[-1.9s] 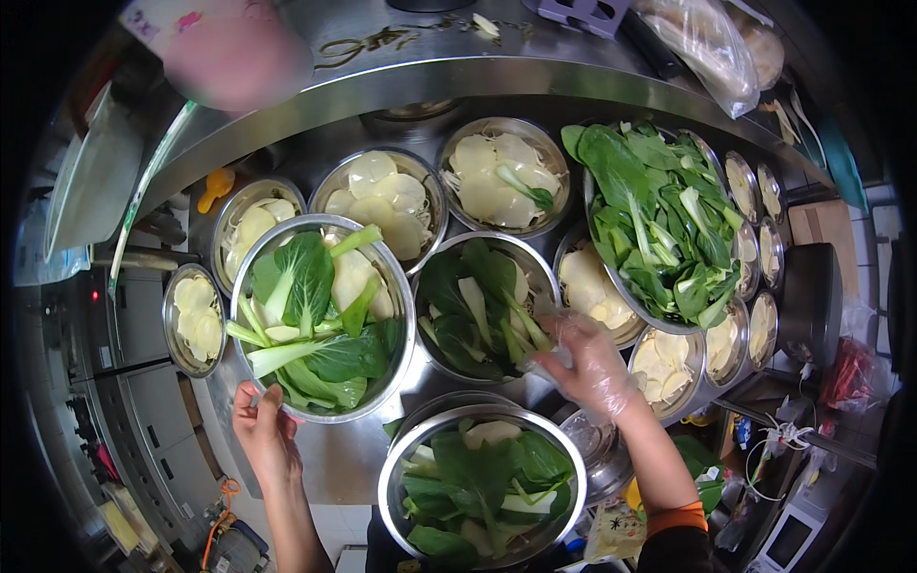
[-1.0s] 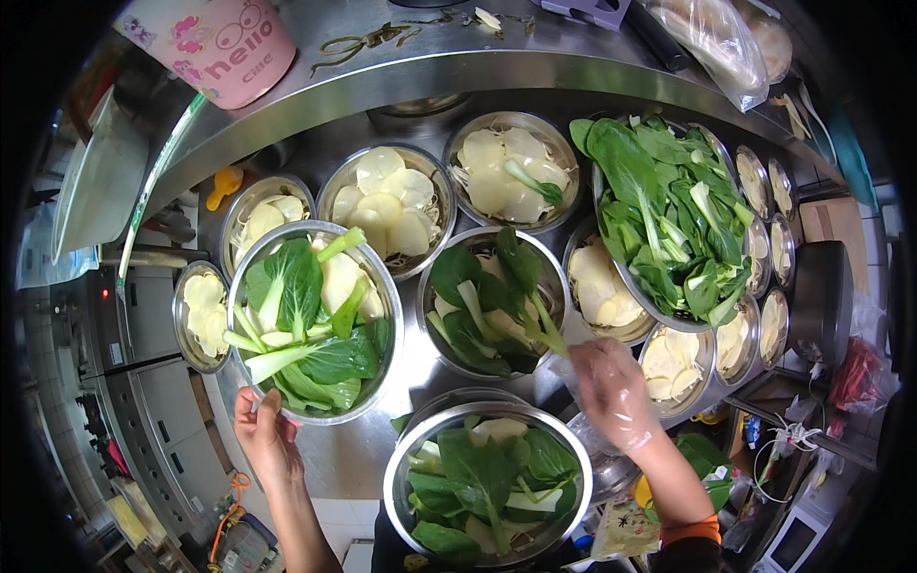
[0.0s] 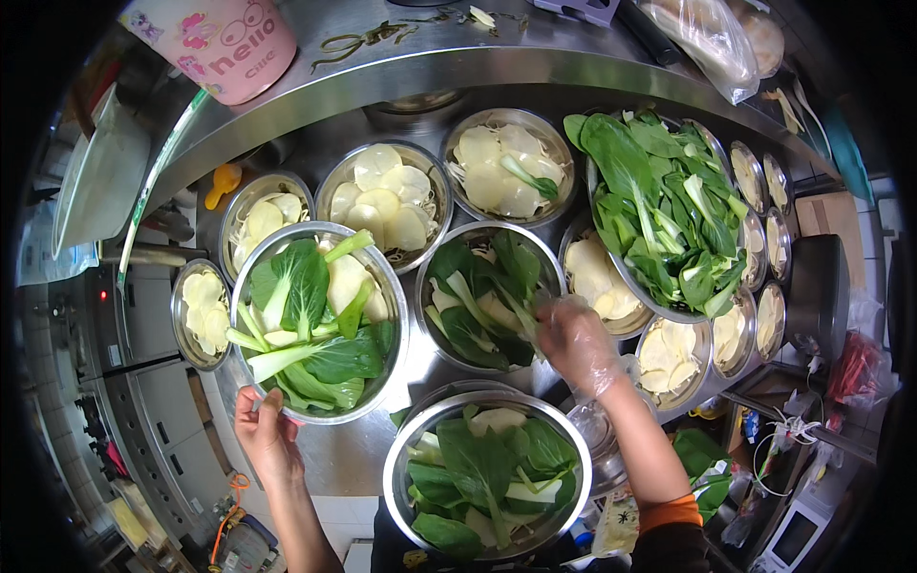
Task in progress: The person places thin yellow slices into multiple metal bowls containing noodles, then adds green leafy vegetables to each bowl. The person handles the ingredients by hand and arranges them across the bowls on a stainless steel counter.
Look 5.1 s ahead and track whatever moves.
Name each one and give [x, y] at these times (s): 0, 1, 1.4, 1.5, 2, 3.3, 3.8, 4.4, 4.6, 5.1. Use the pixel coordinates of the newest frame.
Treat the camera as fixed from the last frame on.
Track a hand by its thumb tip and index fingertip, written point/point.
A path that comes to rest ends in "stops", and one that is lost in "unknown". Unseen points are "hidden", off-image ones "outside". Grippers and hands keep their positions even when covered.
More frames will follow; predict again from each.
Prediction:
steel bowl of greens and yellow slices: [318, 322] [452, 277] [499, 301] [497, 301] [496, 300] [496, 300] hidden hidden hidden hidden
steel bowl of noodles and yellow slices: [203, 314] [203, 314] [203, 314] [203, 314] [203, 314] [217, 338] [482, 255] [498, 289] stops
single bok choy leaf: [524, 286] [629, 274] [645, 290] [641, 293] [596, 303] [654, 332] [732, 277] hidden hidden hidden
handful of bok choy: hidden hidden hidden hidden hidden hidden hidden hidden [743, 251] [508, 299]
left hand: [269, 390]/[263, 394] [367, 327]/[359, 323] [430, 319]/[420, 323] [426, 316]/[418, 320] [404, 416]/[421, 381] [235, 375]/[235, 369] [395, 310]/[399, 286] [428, 314]/[423, 290] [432, 309]/[430, 286] [439, 312]/[437, 294]
right hand: [546, 332]/[547, 320] [624, 338]/[630, 326] [633, 354]/[642, 343] [632, 356]/[641, 347] [619, 380]/[621, 368] [652, 407]/[651, 400] [711, 340]/[714, 326] [685, 248]/[684, 213] [733, 249]/[731, 218] [573, 292]/[570, 253]

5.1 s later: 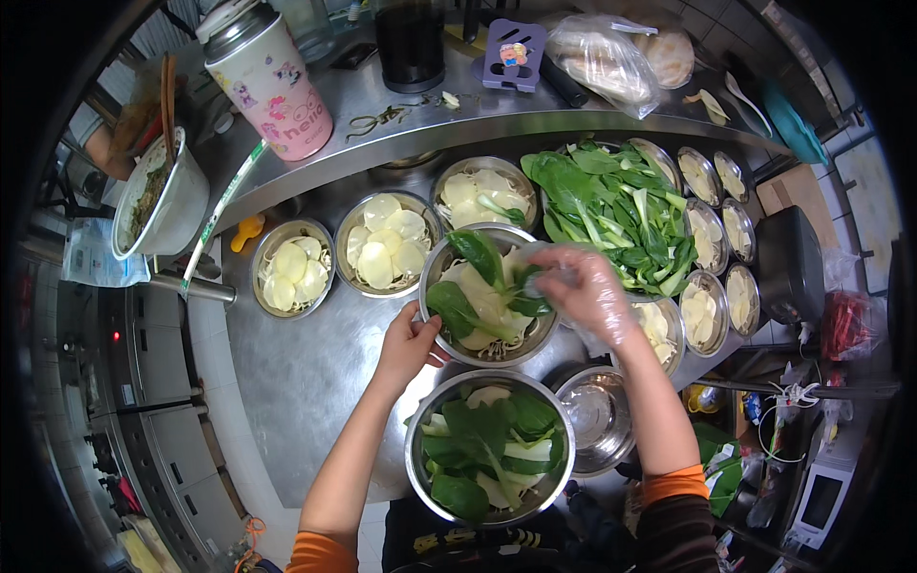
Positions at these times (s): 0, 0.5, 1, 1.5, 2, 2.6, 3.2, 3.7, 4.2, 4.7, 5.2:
steel bowl of noodles and yellow slices: [388, 244] [388, 244] [388, 244] [388, 244] [388, 244] [388, 244] [388, 244] [390, 245] [371, 235] [496, 287] [494, 287]
handful of bok choy: [487, 289] [499, 288] [506, 292] [499, 302] [499, 302] [499, 302] hidden hidden hidden hidden hidden
small bunch of bok choy: hidden hidden hidden [646, 233] [496, 276] [496, 276] hidden hidden hidden hidden hidden
bunch of broad bok choy leaves: hidden hidden hidden hidden [573, 202] [576, 210] [505, 281] [505, 281] [505, 281] hidden hidden
left hand: [440, 319]/[437, 308] [464, 316]/[445, 274] [466, 286]/[455, 237] [446, 310]/[445, 280] [450, 324]/[452, 301] [481, 318]/[481, 272] [410, 311]/[415, 329] [373, 282]/[370, 280] [337, 289]/[335, 288] [432, 306]/[435, 302] [436, 308]/[424, 310]
right hand: [538, 285]/[533, 257] [540, 269]/[520, 238] [680, 249]/[675, 231] [656, 232]/[654, 219] [561, 277]/[556, 260] [599, 235]/[610, 232] [553, 325]/[566, 328] [595, 342]/[598, 347] [596, 342]/[597, 348] [645, 259]/[665, 242] [642, 209]/[638, 181]

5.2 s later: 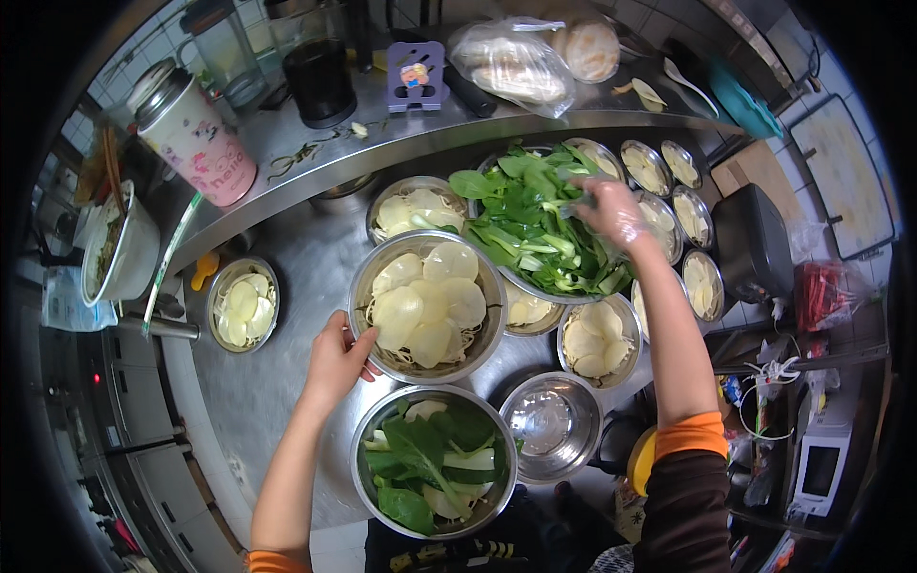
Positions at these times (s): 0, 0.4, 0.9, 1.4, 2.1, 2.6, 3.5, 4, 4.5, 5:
steel bowl of noodles and yellow slices: [244, 304] [244, 304] [244, 304] [244, 304] [244, 304] [244, 304] [247, 305] [250, 314] [231, 354] [339, 328]
handful of bok choy: [566, 193] [555, 153] [403, 286] [400, 293] [403, 277] [403, 277] [403, 277] [403, 277] [403, 277] hidden
long-stemmed bok choy leaves: hidden hidden hidden hidden [550, 240] [579, 254] [397, 315] [444, 316] hidden hidden
bok choy sprig: hidden hidden hidden hidden hidden hidden hidden hidden [414, 302] [568, 174]
left hand: [373, 331]/[363, 333] [381, 335]/[367, 341] [382, 338]/[369, 320] [389, 346]/[376, 312] [416, 354]/[410, 316] [326, 369]/[322, 349] [257, 342]/[265, 344] [254, 352]/[251, 354] [223, 415]/[221, 416] [283, 398]/[281, 383]
right hand: [577, 208]/[572, 180] [596, 190]/[589, 167] [466, 286]/[476, 262] [464, 338]/[467, 318] [533, 264]/[542, 246] [585, 202]/[585, 187] [443, 323]/[445, 306] [515, 277]/[511, 263] [403, 309]/[403, 295] [588, 198]/[587, 192]

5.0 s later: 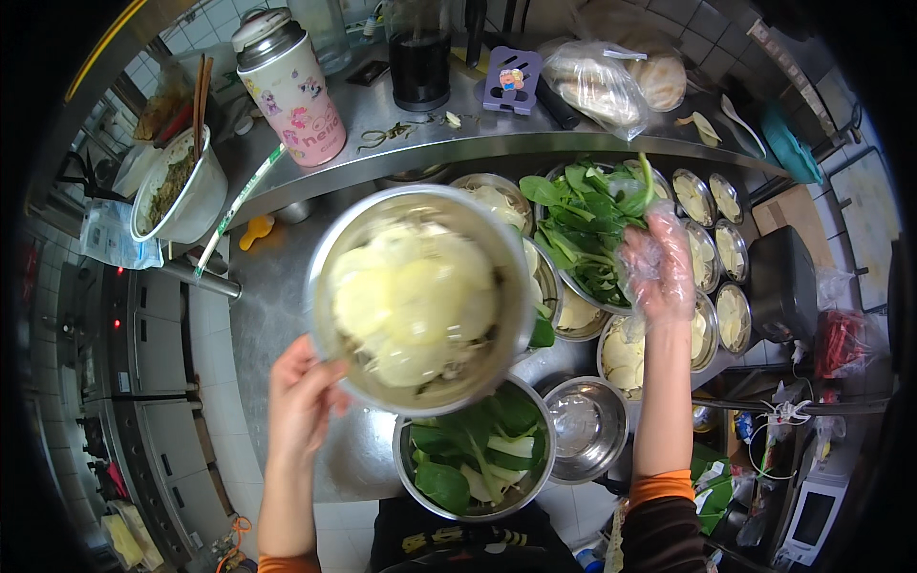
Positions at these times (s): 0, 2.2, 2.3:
steel bowl of noodles and yellow slices: [418, 299] [486, 298] [484, 298]
bok choy sprig: [635, 193] [467, 326] [467, 326]
left hand: [341, 362]/[341, 347] [429, 331]/[421, 329] [428, 331]/[421, 328]
right hand: [652, 218]/[650, 212] [560, 233]/[559, 220] [587, 225]/[582, 215]

